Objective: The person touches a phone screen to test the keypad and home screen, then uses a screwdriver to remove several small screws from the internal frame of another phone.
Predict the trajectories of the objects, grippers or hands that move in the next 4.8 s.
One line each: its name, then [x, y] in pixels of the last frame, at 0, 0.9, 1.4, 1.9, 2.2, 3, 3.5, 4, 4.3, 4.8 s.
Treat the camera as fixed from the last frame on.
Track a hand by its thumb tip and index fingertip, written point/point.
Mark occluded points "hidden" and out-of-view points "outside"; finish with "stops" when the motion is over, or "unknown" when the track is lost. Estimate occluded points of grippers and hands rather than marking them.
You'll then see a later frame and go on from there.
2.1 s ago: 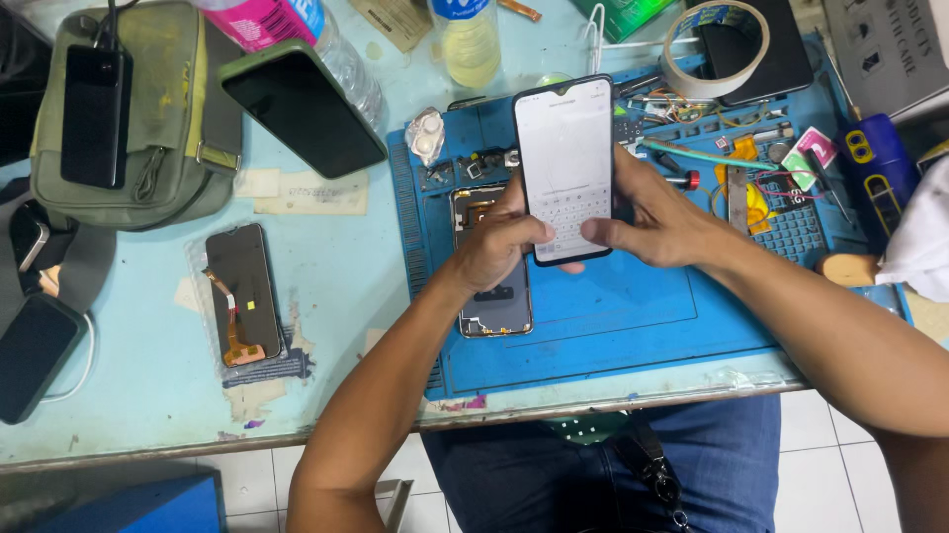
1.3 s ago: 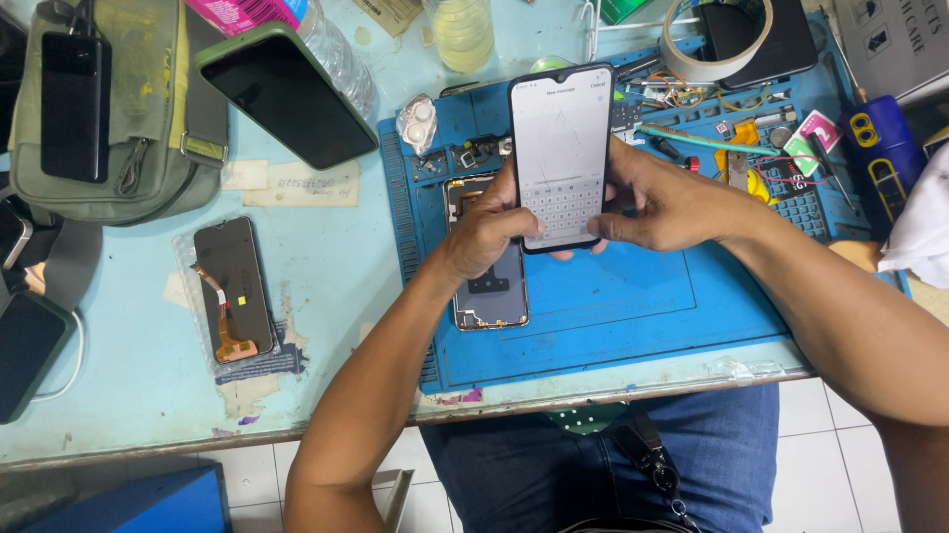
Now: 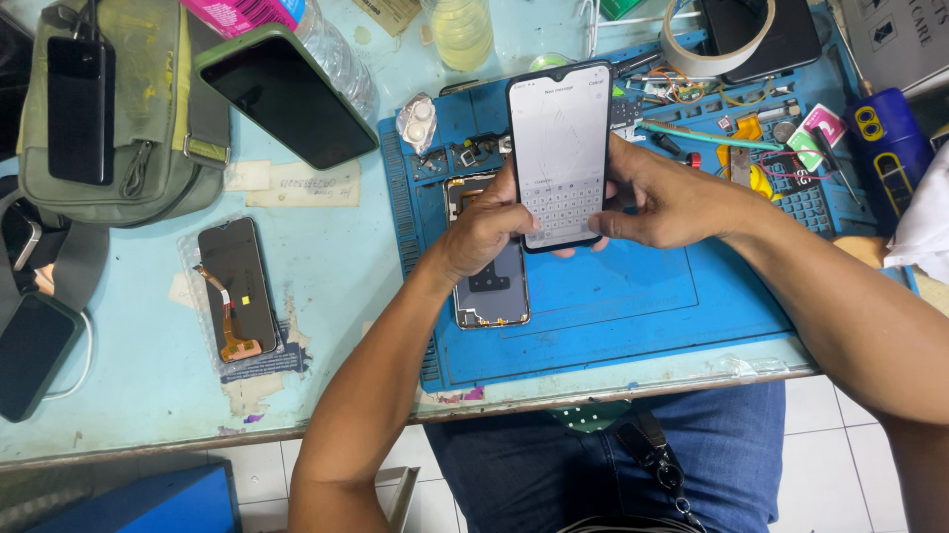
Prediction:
left hand: [529, 232]/[574, 137] [536, 223]/[572, 139] [545, 222]/[572, 142] [551, 223]/[568, 141] [549, 226]/[558, 141] [537, 240]/[546, 136] [539, 241]/[551, 140] [536, 241]/[554, 140] [536, 242]/[550, 139] [529, 245]/[550, 143]
right hand: [594, 228]/[559, 153] [597, 234]/[558, 156] [598, 232]/[560, 154] [595, 235]/[559, 154] [584, 233]/[557, 159] [569, 223]/[563, 167] [572, 225]/[564, 171] [577, 224]/[561, 166] [583, 222]/[562, 168] [588, 212]/[561, 164]

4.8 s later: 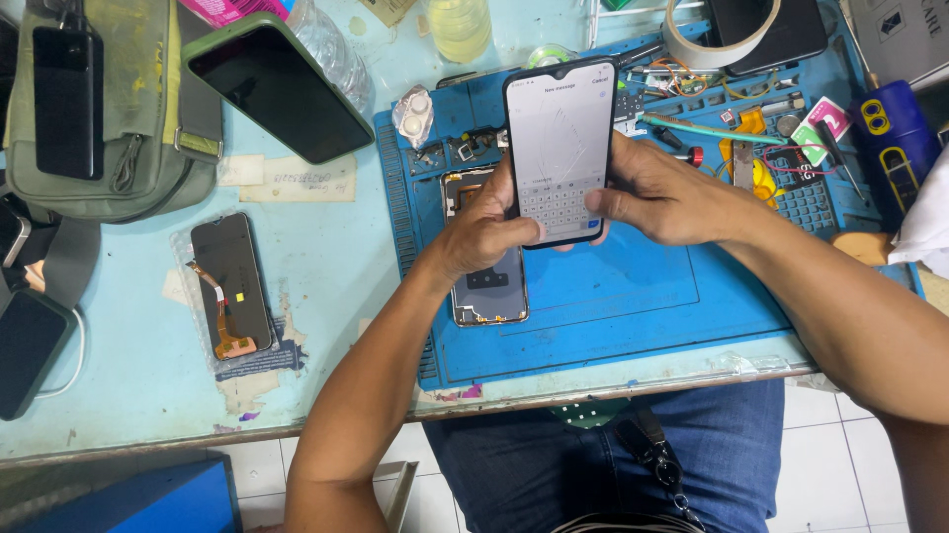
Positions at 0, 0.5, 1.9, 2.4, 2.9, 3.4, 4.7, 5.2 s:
left hand: [528, 237]/[548, 132] [532, 237]/[570, 139] [534, 237]/[556, 128] [531, 241]/[548, 132] [533, 245]/[552, 135] [532, 251]/[554, 134] [539, 229]/[548, 131] [531, 242]/[544, 131]
right hand: [588, 203]/[560, 154] [601, 219]/[566, 163] [577, 213]/[562, 151] [571, 216]/[561, 154] [563, 221]/[561, 150] [558, 218]/[565, 135] [574, 234]/[581, 96] [565, 225]/[572, 107]

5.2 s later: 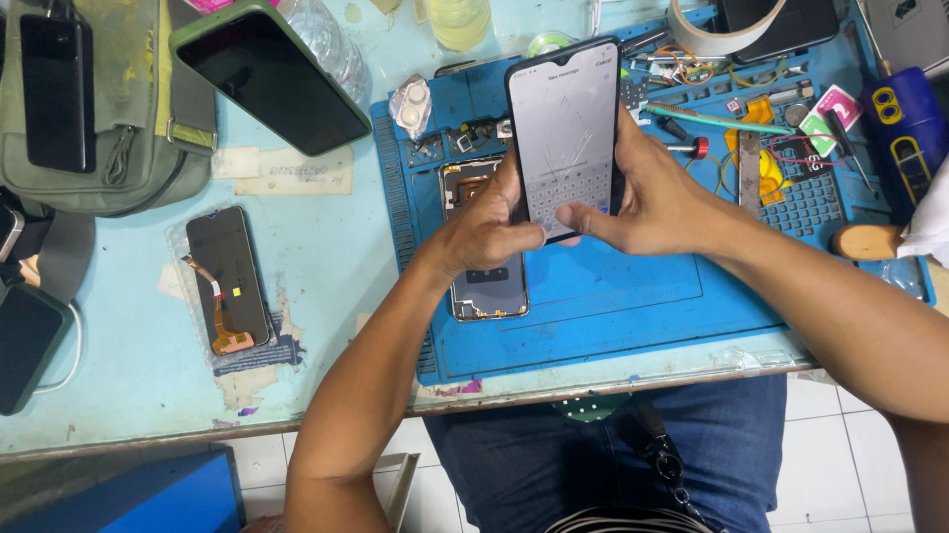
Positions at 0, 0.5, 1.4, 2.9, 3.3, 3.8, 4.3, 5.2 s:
right hand: [569, 220]/[577, 96] [579, 225]/[565, 112] [601, 219]/[567, 128] [586, 231]/[572, 113] [579, 234]/[578, 95] [574, 233]/[589, 79] [582, 234]/[578, 91] [587, 234]/[579, 92]

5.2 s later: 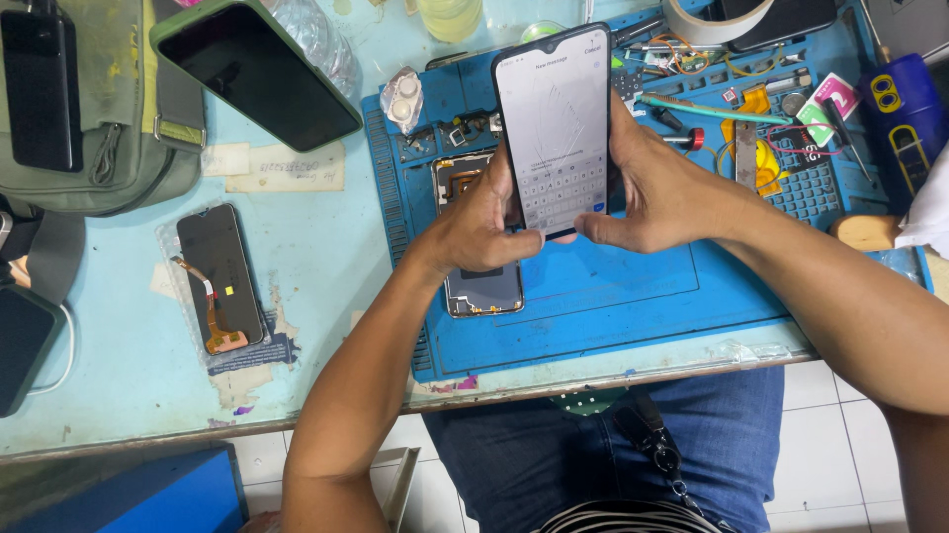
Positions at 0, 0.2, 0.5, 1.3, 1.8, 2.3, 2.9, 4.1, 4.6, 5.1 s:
left hand: [532, 240]/[544, 116] [538, 233]/[548, 117] [532, 240]/[550, 120] [531, 237]/[538, 118] [538, 232]/[545, 118] [534, 234]/[545, 118] [535, 233]/[544, 118] [496, 162]/[560, 110] [474, 136]/[570, 129] [474, 136]/[570, 128]
right hand: [583, 224]/[572, 78] [582, 226]/[575, 75] [584, 226]/[574, 73] [575, 233]/[580, 69] [584, 230]/[572, 78] [600, 233]/[572, 91] [599, 228]/[567, 93] [584, 231]/[556, 86] stops

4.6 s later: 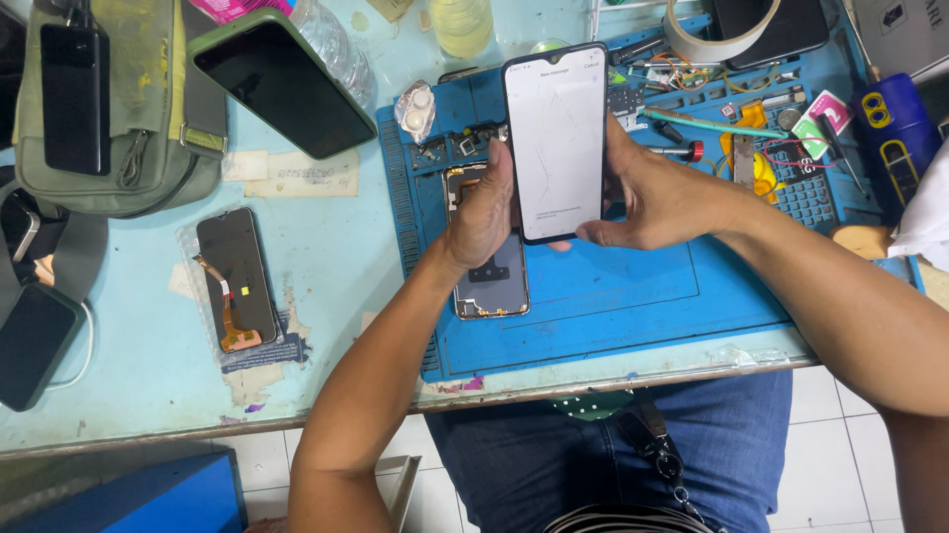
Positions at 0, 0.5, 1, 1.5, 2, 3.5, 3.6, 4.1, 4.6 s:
left hand: [489, 147]/[579, 143] [489, 147]/[579, 142] [501, 155]/[562, 131] [492, 149]/[572, 143] [496, 154]/[559, 133] [533, 172]/[573, 146] [533, 190]/[559, 135] [535, 216]/[562, 137] [533, 214]/[571, 134]
right hand: [583, 236]/[575, 88] [586, 236]/[574, 94] [567, 237]/[567, 90] [573, 238]/[564, 94] [576, 241]/[574, 92] [585, 168]/[554, 155] [580, 202]/[558, 160] [580, 188]/[557, 160] [604, 130]/[585, 168]

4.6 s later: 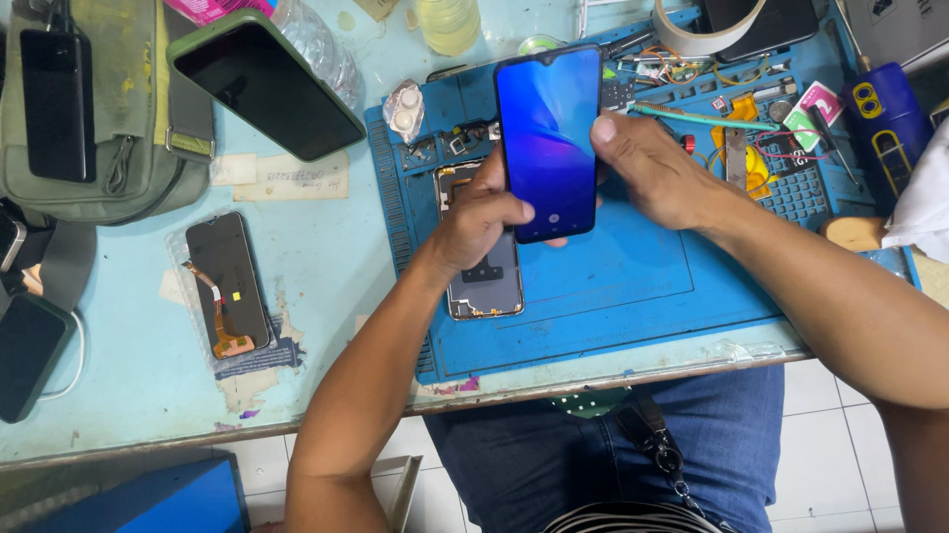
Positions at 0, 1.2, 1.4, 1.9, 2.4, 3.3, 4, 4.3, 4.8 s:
black smartphone with lit screen: [550, 144] [524, 145] [530, 145] [530, 146] [523, 145] [532, 150] [546, 148] [524, 143] [529, 139]
left hand: [528, 210]/[566, 127] [458, 123]/[549, 122] [461, 121]/[536, 107] [465, 121]/[542, 120] [460, 127]/[538, 128] [467, 128]/[555, 121] [486, 134]/[558, 124] [464, 126]/[542, 114] [470, 136]/[548, 109]
right hand: [601, 123]/[581, 162] [548, 232]/[563, 154] [538, 264]/[514, 181] [543, 253]/[524, 178] [546, 237]/[538, 145] [553, 219]/[556, 109] [532, 239]/[579, 91] [533, 252]/[573, 89] [538, 251]/[593, 86]

